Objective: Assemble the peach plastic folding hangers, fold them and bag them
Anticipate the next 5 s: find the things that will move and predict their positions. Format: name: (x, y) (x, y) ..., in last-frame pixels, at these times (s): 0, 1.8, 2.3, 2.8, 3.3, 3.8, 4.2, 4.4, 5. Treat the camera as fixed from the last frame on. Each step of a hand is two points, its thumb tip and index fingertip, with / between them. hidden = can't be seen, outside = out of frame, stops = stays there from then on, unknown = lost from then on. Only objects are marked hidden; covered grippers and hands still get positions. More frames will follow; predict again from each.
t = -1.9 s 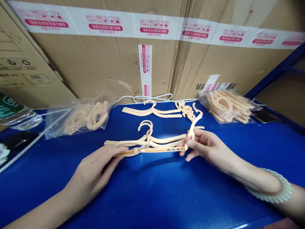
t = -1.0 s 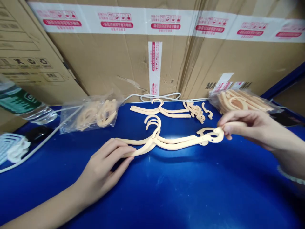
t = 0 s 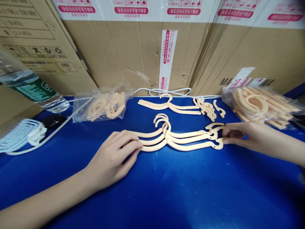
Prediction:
peach folding hanger: (169, 107) (169, 107) (169, 107) (169, 107) (168, 106) (168, 105) (166, 94) (160, 110) (163, 130)
peach hanger end hook: hidden hidden hidden hidden hidden (215, 109) (237, 81) (257, 106) (233, 129)
right hand: (220, 140)/(225, 142) (230, 139)/(224, 133) (239, 141)/(230, 134) (232, 115)/(229, 115) (213, 100)/(209, 101) (207, 111)/(220, 115) (229, 90)/(232, 100) (234, 116)/(228, 118) (226, 141)/(222, 143)

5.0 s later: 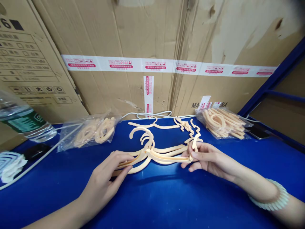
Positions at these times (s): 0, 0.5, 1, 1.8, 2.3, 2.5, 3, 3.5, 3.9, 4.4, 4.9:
peach folding hanger: (147, 150) (150, 159) (147, 149) (150, 164) (150, 158) stops
peach hanger end hook: (194, 144) (194, 144) (198, 141) (199, 158) (195, 151) (195, 150) (196, 152) stops
left hand: (129, 165)/(134, 161) (128, 166)/(136, 164) (129, 168)/(135, 162) (128, 176)/(131, 180) (125, 167)/(130, 170) (125, 167)/(130, 167) (123, 166)/(130, 167) (125, 165)/(130, 166) (124, 165)/(130, 164) (125, 169)/(132, 161) (124, 167)/(130, 152)
right hand: (191, 154)/(191, 155) (188, 156)/(190, 157) (188, 149)/(189, 148) (198, 155)/(201, 156) (194, 148)/(196, 150) (196, 145)/(196, 147) (195, 142)/(197, 145) (196, 138)/(198, 142) (197, 138)/(199, 140) stops

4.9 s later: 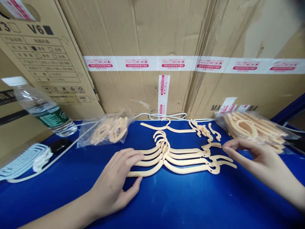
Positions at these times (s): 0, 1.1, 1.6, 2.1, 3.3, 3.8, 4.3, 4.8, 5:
peach folding hanger: (167, 127) (167, 127) (166, 123) (165, 152) (163, 165) (162, 154) (160, 173) (163, 169) (165, 163)
peach hanger end hook: hidden (207, 129) hidden hidden (220, 154) (233, 155) (218, 171) (230, 165) (232, 163)
left hand: (137, 172)/(144, 157) (152, 129)/(156, 129) (150, 123)/(154, 123) (138, 157)/(147, 156) (143, 169)/(155, 167) (140, 170)/(150, 165) (134, 186)/(145, 188) (146, 178)/(152, 157) (148, 173)/(155, 152)
right hand: (225, 149)/(225, 151) (201, 128)/(212, 133) unknown

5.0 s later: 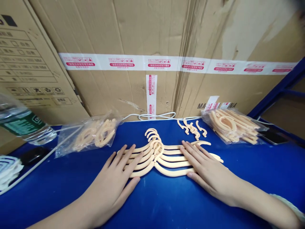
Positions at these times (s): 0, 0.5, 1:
peach folding hanger: (156, 154) (160, 148) (160, 148)
peach folding hanger: (156, 159) (160, 152) (160, 152)
peach folding hanger: (154, 163) (160, 156) (160, 156)
peach folding hanger: (156, 144) (160, 139) (160, 140)
peach folding hanger: (156, 149) (160, 144) (160, 144)
pile of peach end hooks: (192, 128) (192, 126) (180, 127)
left hand: (136, 176)/(143, 154) (143, 167)/(150, 148) (142, 168)/(149, 148)
right hand: (186, 172)/(178, 147) (208, 125)/(187, 123) (186, 128)/(172, 125)

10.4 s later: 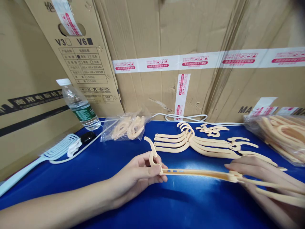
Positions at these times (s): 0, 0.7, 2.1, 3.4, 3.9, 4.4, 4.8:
peach folding hanger: (234, 177) (228, 170) (200, 163) (198, 159) stops
peach hanger end hook: (152, 153) (152, 154) (141, 167) (139, 164) stops
left hand: (165, 167)/(161, 168) (166, 166)/(158, 170) (175, 224)/(188, 206) (172, 226)/(189, 198) (173, 226)/(191, 199) (171, 222)/(188, 197) (172, 226)/(188, 199)

